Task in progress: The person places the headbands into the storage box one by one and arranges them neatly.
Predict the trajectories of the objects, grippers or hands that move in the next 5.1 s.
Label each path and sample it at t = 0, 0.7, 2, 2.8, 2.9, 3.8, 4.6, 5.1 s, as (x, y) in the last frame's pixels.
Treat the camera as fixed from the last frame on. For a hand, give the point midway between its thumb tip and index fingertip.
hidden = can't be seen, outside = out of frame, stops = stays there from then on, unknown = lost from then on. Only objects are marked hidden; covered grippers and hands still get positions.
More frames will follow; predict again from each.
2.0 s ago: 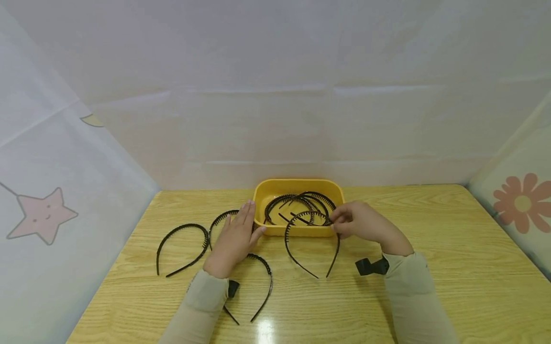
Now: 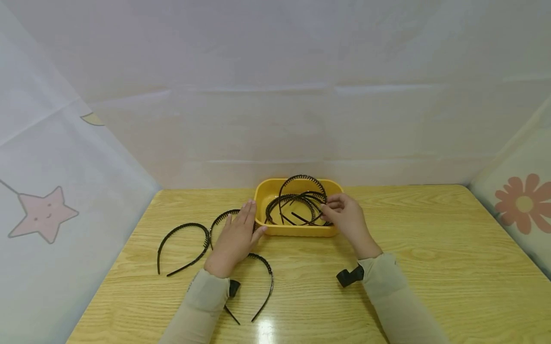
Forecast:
black toothed headband: (249, 286) (249, 286) (249, 286) (247, 286) (250, 286) (255, 286) (269, 282) (281, 281)
right hand: (316, 204) (317, 204) (278, 248) (264, 278) (266, 277) (274, 273) (287, 266) (295, 262)

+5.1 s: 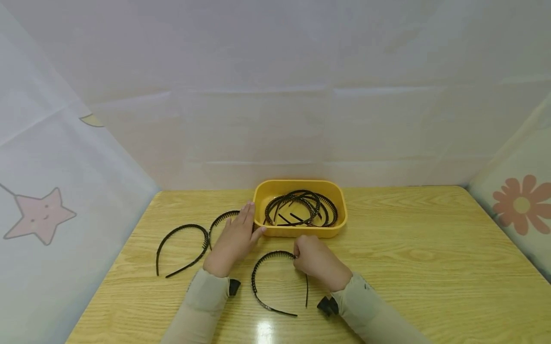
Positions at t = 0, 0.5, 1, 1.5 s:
black toothed headband: (280, 282) (290, 273) (299, 253) (302, 226)
right hand: (294, 262) (301, 250) (311, 232) (321, 213)

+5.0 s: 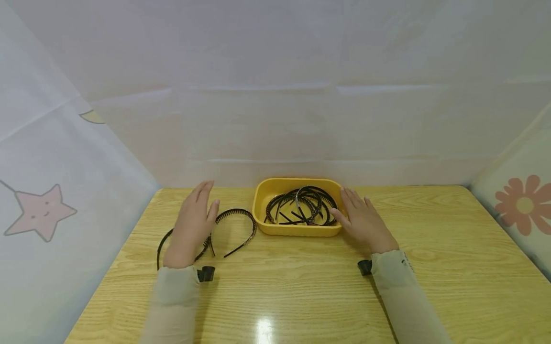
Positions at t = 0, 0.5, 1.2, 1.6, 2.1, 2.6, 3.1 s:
black toothed headband: (182, 247) (182, 247) (183, 247) (183, 247) (182, 246) (184, 235) (206, 216)
left hand: (209, 191) (175, 206) (167, 228) (165, 231) (159, 229) (162, 219) (181, 210)

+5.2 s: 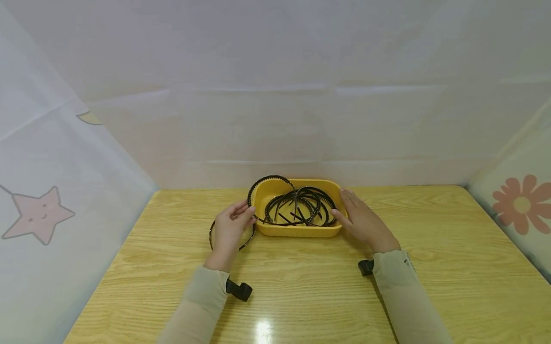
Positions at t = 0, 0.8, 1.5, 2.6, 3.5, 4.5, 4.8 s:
black toothed headband: (232, 233) (232, 233) (232, 233) (232, 233) (232, 233) (228, 228) (226, 224)
left hand: (245, 203) (250, 205) (250, 212) (218, 210) (205, 226) (201, 220) (198, 215)

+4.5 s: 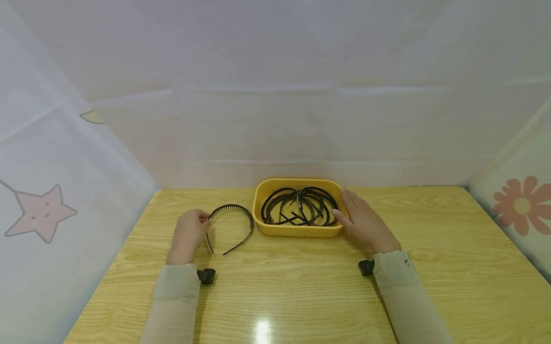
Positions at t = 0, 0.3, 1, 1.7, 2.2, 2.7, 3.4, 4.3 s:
black toothed headband: (230, 227) (227, 223) (223, 203) (239, 193) (260, 193) (271, 194) (276, 195) (285, 198)
left hand: (202, 219) (200, 214) (193, 201) (212, 197) (232, 200) (244, 203) (250, 203) (259, 205)

